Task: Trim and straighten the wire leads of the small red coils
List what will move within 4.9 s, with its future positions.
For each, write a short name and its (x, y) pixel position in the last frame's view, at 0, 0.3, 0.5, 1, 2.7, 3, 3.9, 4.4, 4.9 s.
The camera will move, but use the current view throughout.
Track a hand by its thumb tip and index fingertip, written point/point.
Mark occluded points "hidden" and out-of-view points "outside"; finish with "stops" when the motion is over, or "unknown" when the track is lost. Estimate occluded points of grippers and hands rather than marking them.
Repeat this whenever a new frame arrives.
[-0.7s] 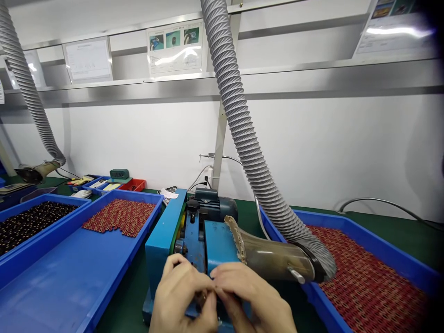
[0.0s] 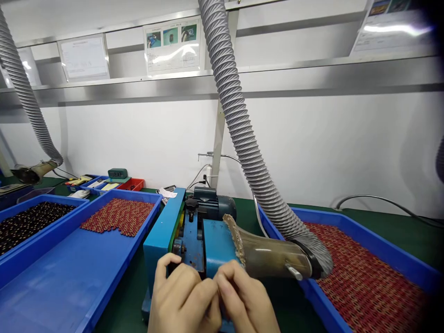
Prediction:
small red wire coil: (197, 293) (195, 291) (203, 293) (199, 292) (195, 281) (207, 271) (206, 273) (199, 293) (198, 293)
left hand: (199, 278)/(214, 294) (196, 278)/(204, 297) (200, 278)/(212, 296) (198, 278)/(209, 295) (180, 258)/(183, 270) (201, 288)/(208, 268) (206, 282)/(203, 268) (174, 261)/(176, 258) (178, 257)/(184, 270)
right hand: (218, 271)/(219, 300) (215, 288)/(210, 291) (219, 279)/(213, 295) (215, 285)/(209, 293) (201, 274)/(200, 272) (208, 267)/(204, 260) (210, 269)/(208, 259) (204, 285)/(211, 280) (202, 293)/(211, 286)

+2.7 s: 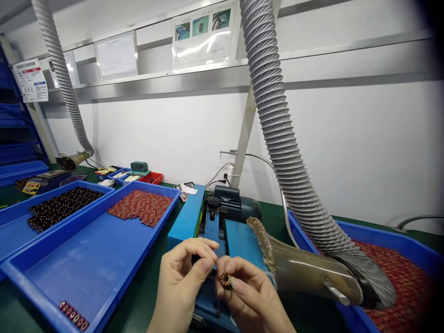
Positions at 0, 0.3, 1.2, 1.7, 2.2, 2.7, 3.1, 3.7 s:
small red wire coil: (225, 280) (237, 273) (236, 274) (229, 294) (228, 294) (228, 291) (226, 285) (233, 277)
left hand: (207, 254)/(211, 267) (229, 289)/(240, 270) (235, 284)/(234, 269) (203, 257)/(203, 253) (206, 253)/(213, 267) (223, 274)/(232, 287) (217, 275)/(222, 268) (196, 261)/(206, 275)
right hand: (233, 275)/(229, 272) (241, 270)/(234, 261) (244, 272)/(238, 260) (236, 287)/(240, 283) (234, 295)/(241, 289) (234, 291)/(232, 287) (223, 282)/(228, 271) (234, 280)/(241, 272)

